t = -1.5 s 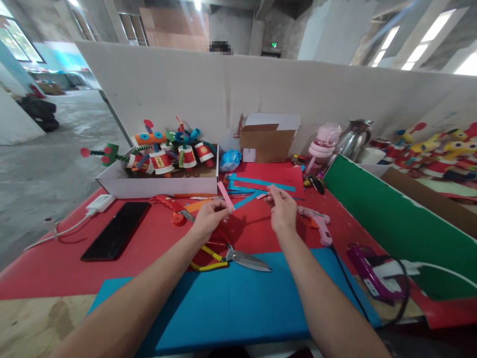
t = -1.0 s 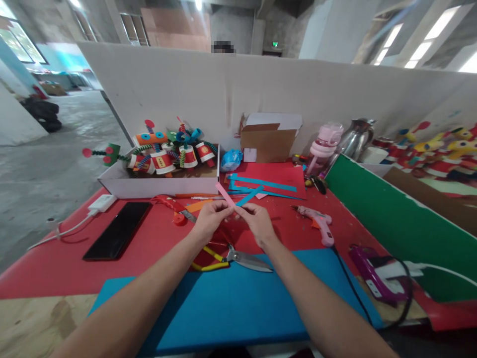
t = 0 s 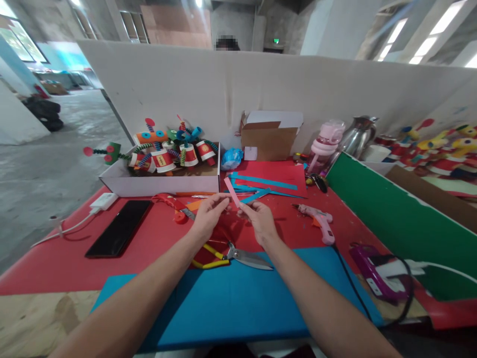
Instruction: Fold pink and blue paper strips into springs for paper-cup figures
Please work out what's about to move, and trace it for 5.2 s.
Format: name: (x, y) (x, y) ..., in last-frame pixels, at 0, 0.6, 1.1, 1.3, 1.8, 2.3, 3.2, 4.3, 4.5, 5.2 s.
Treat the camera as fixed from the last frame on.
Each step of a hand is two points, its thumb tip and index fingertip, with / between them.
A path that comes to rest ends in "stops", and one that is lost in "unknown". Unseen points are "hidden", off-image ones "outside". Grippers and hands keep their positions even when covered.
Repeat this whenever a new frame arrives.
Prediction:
left hand: (233, 200)/(233, 198) (235, 201)/(231, 207) stops

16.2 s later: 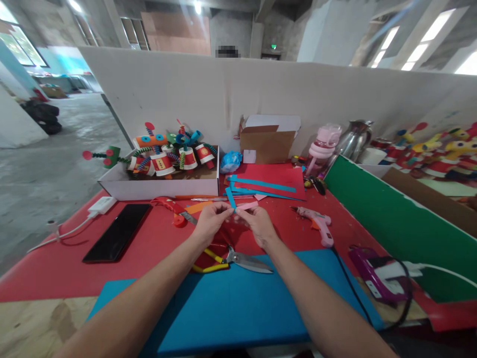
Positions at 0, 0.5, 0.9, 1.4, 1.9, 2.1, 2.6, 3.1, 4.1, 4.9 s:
right hand: (235, 209)/(235, 211) (236, 209)/(235, 210) (233, 215)/(234, 218) (238, 207)/(238, 209) (237, 206)/(238, 210) (252, 196)/(248, 205) (237, 207)/(240, 208) (237, 206)/(237, 210) (233, 209)/(237, 214) (236, 207)/(237, 209)

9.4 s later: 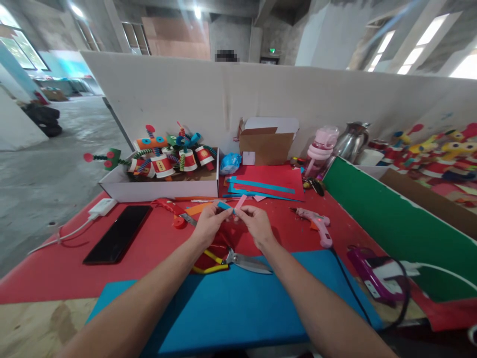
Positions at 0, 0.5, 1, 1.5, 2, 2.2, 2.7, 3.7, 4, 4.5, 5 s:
pink and blue folded paper strips: (234, 209) (235, 207) (241, 204) (240, 204) (276, 183) (243, 202) (252, 196) (235, 204) stops
left hand: (235, 209)/(230, 214) (236, 206)/(233, 211) (230, 199)/(230, 212) (241, 209)/(247, 203) (215, 193)/(219, 193) (244, 210)/(248, 212) (233, 198)/(235, 204) (237, 205)/(233, 208) stops
right hand: (235, 208)/(233, 214) (235, 208)/(237, 210) (240, 205)/(240, 208) (241, 206)/(242, 211) (272, 190)/(275, 198) (244, 202)/(248, 214) (250, 198)/(253, 207) (249, 199)/(247, 205) (242, 205)/(242, 205) (237, 207)/(237, 209) (237, 206)/(239, 209)

